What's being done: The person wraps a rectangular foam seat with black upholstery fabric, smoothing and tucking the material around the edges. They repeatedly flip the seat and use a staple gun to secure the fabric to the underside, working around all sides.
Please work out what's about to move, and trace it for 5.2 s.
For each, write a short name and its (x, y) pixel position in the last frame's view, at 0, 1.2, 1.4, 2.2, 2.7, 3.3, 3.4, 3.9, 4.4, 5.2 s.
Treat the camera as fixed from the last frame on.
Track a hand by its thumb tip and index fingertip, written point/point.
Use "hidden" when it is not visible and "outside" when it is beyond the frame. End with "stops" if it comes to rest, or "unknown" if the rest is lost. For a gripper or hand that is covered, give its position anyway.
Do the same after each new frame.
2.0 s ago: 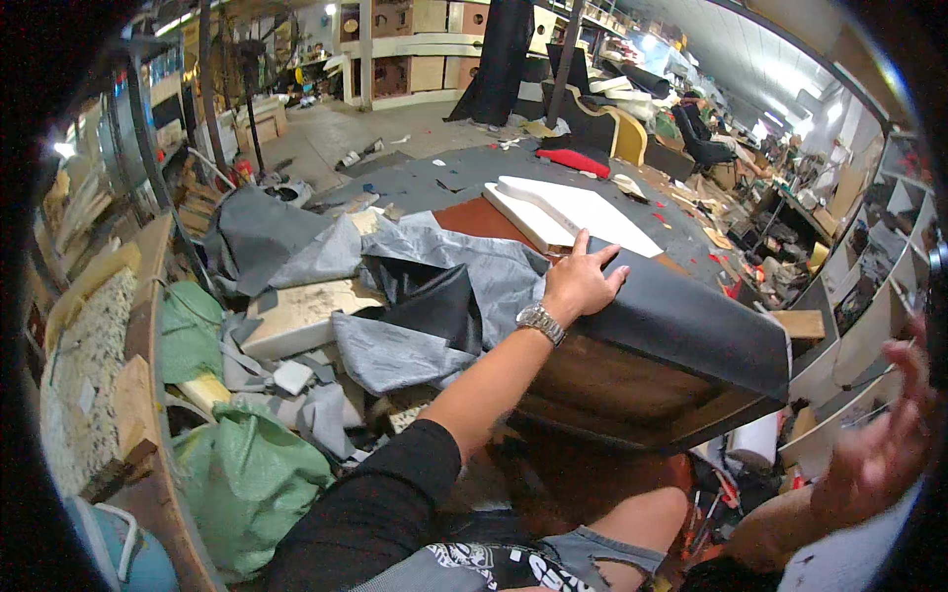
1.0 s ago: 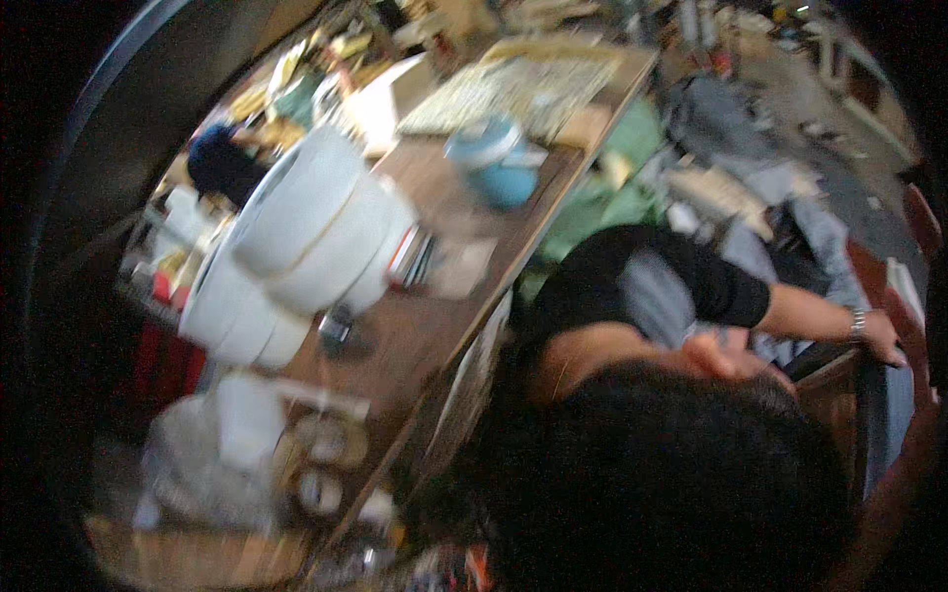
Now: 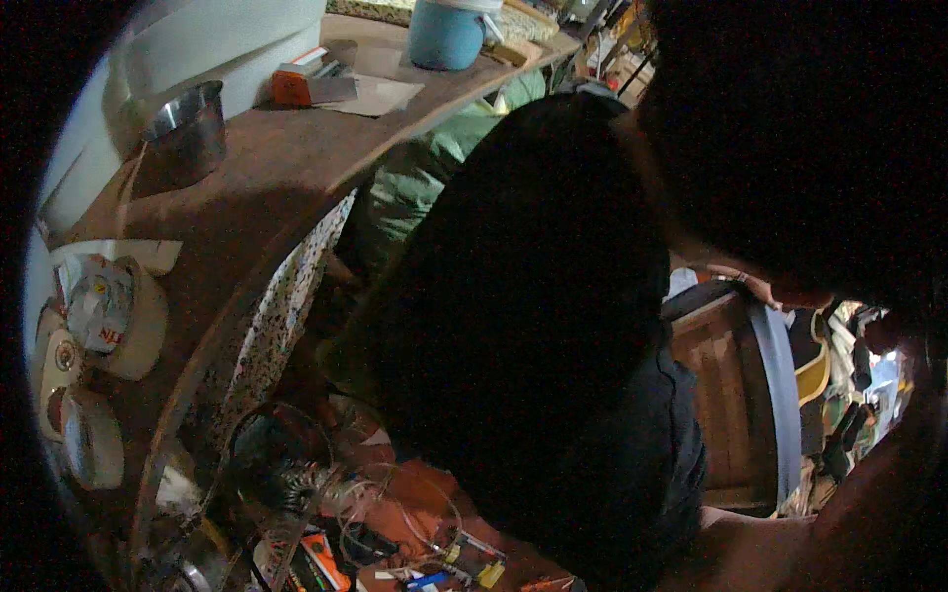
black upholstered seat with wooden frame: (741, 400) (744, 366) (735, 363) (736, 353) (740, 355) (751, 404) (752, 408) (749, 425) (742, 438) (739, 441)
yellow pneumatic staple gun: (474, 559) (474, 559) (474, 559) (474, 559) (474, 559) (474, 559) (474, 559) (474, 559) (480, 549) (454, 548)
left hand: (753, 365)/(758, 345) (753, 286)/(758, 281) (736, 286)/(745, 279) (703, 385)/(753, 402) (730, 393)/(741, 395) (748, 423)/(771, 421) (748, 424)/(771, 423) (756, 476)/(773, 490) (755, 480)/(780, 488) (751, 485)/(778, 494)
right hand: (672, 217)/(683, 184) (908, 383)/(922, 381) (801, 494)/(799, 511) (740, 468)/(733, 477) (731, 463)/(701, 447) (768, 467)/(739, 462) (764, 468)/(737, 462) (759, 467)/(739, 457) (496, 556)/(481, 560) (455, 533)/(440, 551)

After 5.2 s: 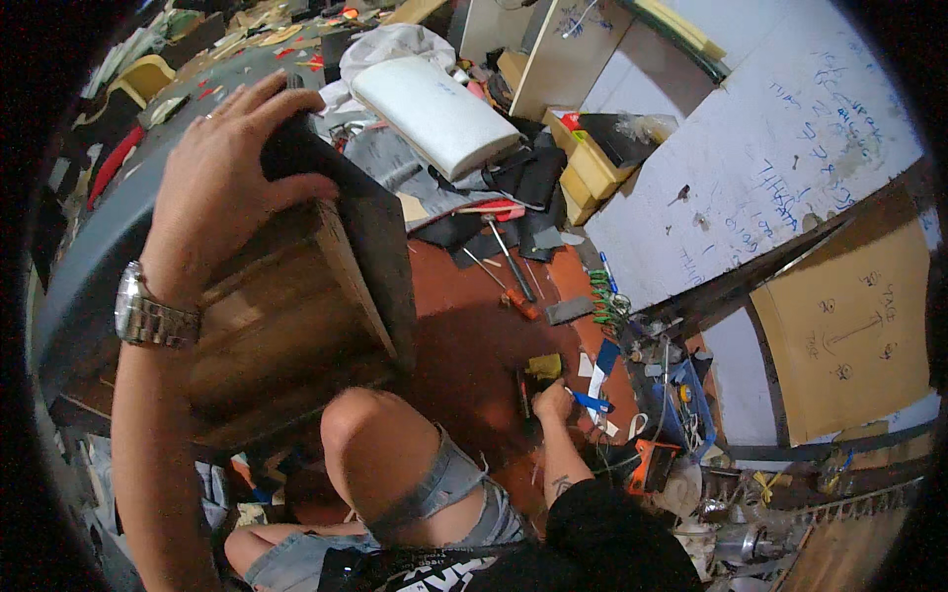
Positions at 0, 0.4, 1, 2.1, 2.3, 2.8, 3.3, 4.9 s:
black upholstered seat with wooden frame: (244, 281) (163, 308) (155, 319) (278, 315) (244, 355) (190, 390) (159, 431) (148, 300)
yellow pneumatic staple gun: (542, 380) (510, 343) (411, 325) (488, 403) stops
small blue-handled tool: (591, 401) (591, 401) (591, 401) (584, 395) (546, 425) (571, 372) (594, 325) (594, 325)
left hand: (307, 178)/(306, 100) (337, 206)/(327, 113) (343, 219)/(335, 121) (290, 252)/(299, 140) (327, 292)/(323, 174) (192, 391)/(141, 288) (62, 417)/(75, 415) (73, 437)/(81, 411)
right hand: (534, 397)/(555, 389) (480, 368)/(482, 366) (382, 340)/(396, 321) (571, 398)/(569, 406) (540, 424)/(539, 428) (573, 379)/(593, 361) (352, 251)/(352, 209) (165, 440)/(152, 456)

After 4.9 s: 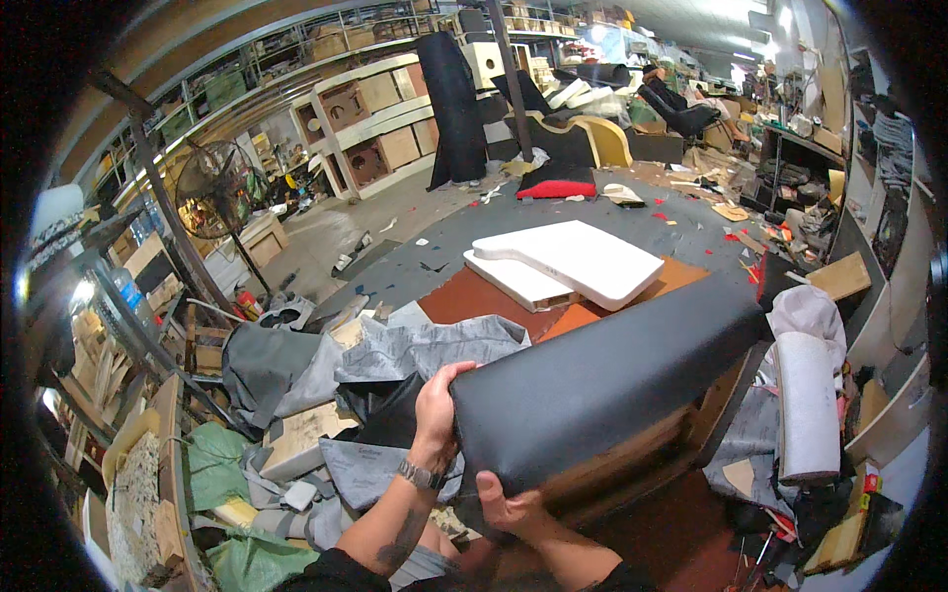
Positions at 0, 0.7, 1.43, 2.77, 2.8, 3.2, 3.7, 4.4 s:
black upholstered seat with wooden frame: (607, 400) (594, 433) (586, 414) (582, 404) (582, 404) (584, 401) (626, 448) (609, 435)
yellow pneumatic staple gun: outside outside outside (582, 517) (581, 517) (597, 520) outside hidden
left hand: (447, 367)/(473, 366) (481, 472)/(466, 422) (509, 462)/(494, 405) (523, 466)/(507, 405) (523, 465)/(507, 405) (521, 474)/(505, 406) (544, 527)/(533, 484) (427, 448)/(433, 414)
right hand: (507, 457)/(491, 455) (558, 525)/(558, 521) outside (551, 528)/(570, 508) (549, 529)/(568, 509) (571, 530)/(585, 510) (680, 564)/(690, 562) (639, 452)/(638, 447)

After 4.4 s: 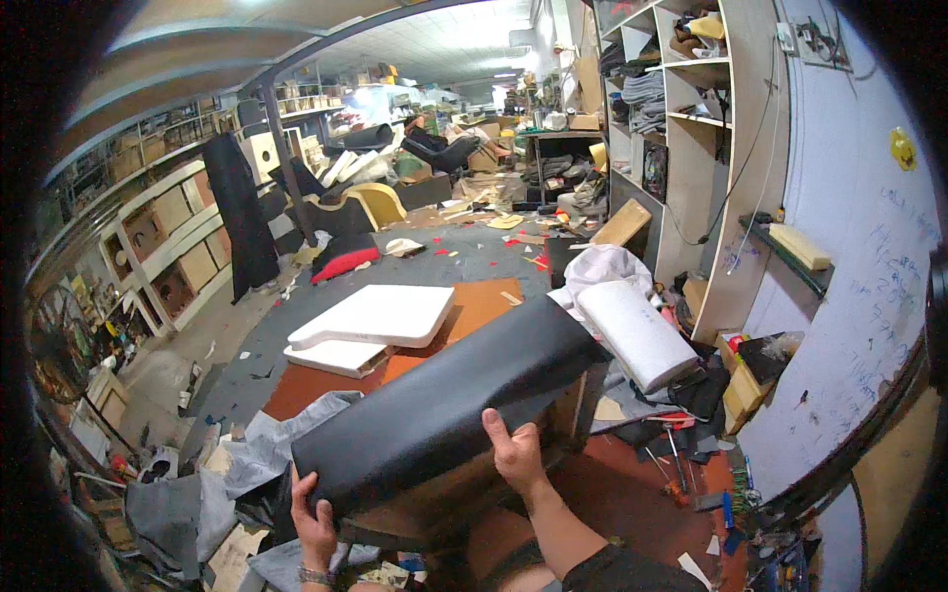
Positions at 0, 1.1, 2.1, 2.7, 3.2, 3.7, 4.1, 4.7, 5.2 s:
black upholstered seat with wooden frame: (452, 422) (492, 393) (473, 400) (463, 404) (463, 397) (473, 414) (479, 420) (499, 441) (509, 442)
yellow pneumatic staple gun: hidden (634, 509) (607, 564) (626, 416) (569, 409) (592, 484) (596, 508) (602, 538) (602, 538)
left hand: (325, 499)/(316, 475) (536, 349)/(539, 325) (552, 380)/(534, 317) (551, 375)/(533, 315) (522, 357)/(528, 306) (325, 415)/(320, 398) (329, 421)/(333, 406) (376, 450)/(393, 458) (446, 427)/(453, 428)
right hand: (482, 422)/(483, 422) (541, 378)/(524, 399) (592, 591)/(612, 582) (600, 429)/(603, 435) (546, 425)/(553, 413) (584, 503)/(600, 497) (535, 421)/(555, 402) (524, 478)/(523, 463) (517, 493)/(511, 483)

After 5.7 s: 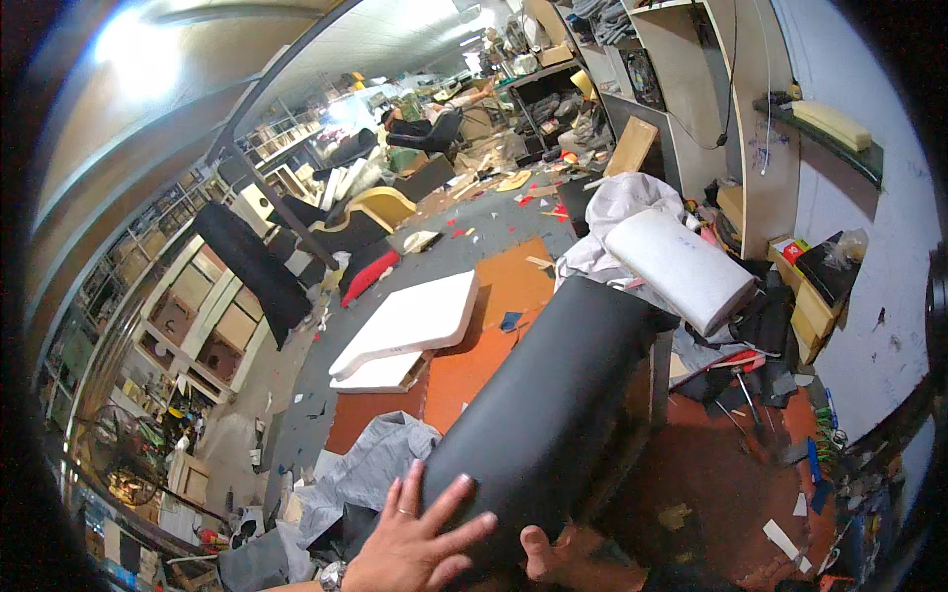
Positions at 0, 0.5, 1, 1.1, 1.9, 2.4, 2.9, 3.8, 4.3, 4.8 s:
black upholstered seat with wooden frame: (548, 422) (520, 415) (497, 425) (490, 425) (477, 438) (477, 436) (477, 442) (475, 460) (460, 468) (455, 477)
yellow pneumatic staple gun: (677, 524) (677, 524) (682, 519) (679, 523) (633, 436) (545, 455) (504, 510) (476, 552) (439, 591) (568, 526)
left hand: (455, 554)/(482, 519) (458, 446)/(442, 395) (454, 437)/(396, 387) (454, 434)/(396, 385) (484, 447)/(418, 394) (489, 452)/(424, 399) (463, 461)/(432, 400) (439, 522)/(400, 450) (381, 487)/(407, 461) (377, 485)/(386, 465)
right hand: (543, 517)/(538, 503) (460, 474)/(458, 465) (654, 509)/(674, 501) (675, 554)/(702, 539) (634, 442)/(638, 441) (549, 443)/(556, 453) (513, 510)/(519, 492) (509, 549)/(506, 537) (481, 570)/(479, 554) (584, 528)/(590, 508)

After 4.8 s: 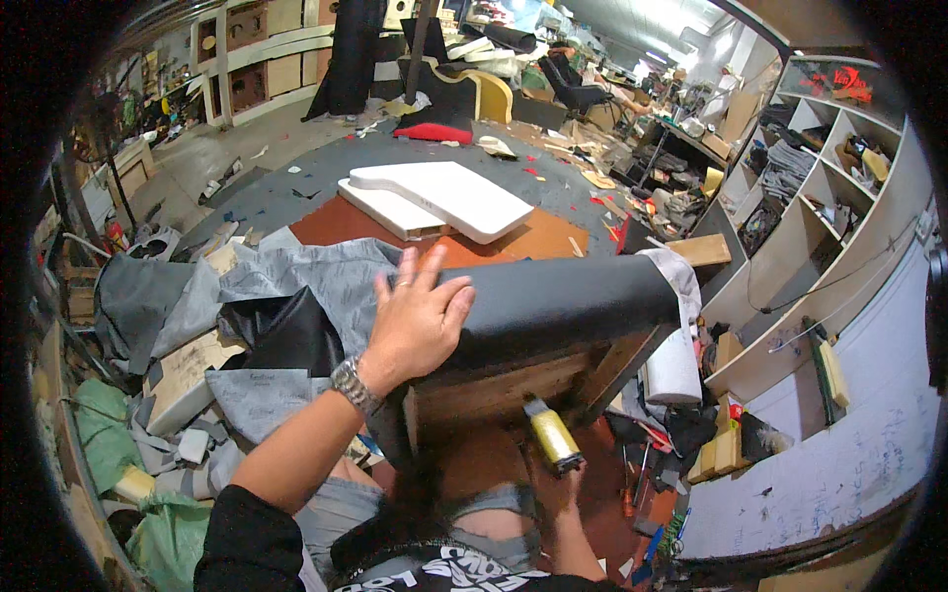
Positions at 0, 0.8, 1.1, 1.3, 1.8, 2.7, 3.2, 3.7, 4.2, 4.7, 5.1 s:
black upholstered seat with wooden frame: (526, 337) (532, 462) (541, 489) (550, 475) (526, 342) (500, 286) (504, 349) (465, 336) (435, 309) (490, 385) (467, 350)
left hand: (458, 294)/(456, 284) (538, 579)/(576, 555) (488, 454)/(501, 446) (421, 440)/(409, 448) (437, 359)/(402, 257) (411, 227)/(401, 208) (377, 297)/(368, 276) (356, 472)/(369, 458) (241, 335)/(245, 316) (322, 298)/(347, 292) (266, 277)/(289, 278)
right hand: (529, 452)/(537, 440) (637, 569)/(657, 521) (626, 575)/(632, 527) (630, 534)/(622, 494) (593, 374)/(596, 356) (623, 351)/(627, 360) (676, 368)/(659, 365) (638, 264)/(623, 259) (622, 271)/(595, 264) (670, 376)/(655, 370) (635, 320)/(621, 340)

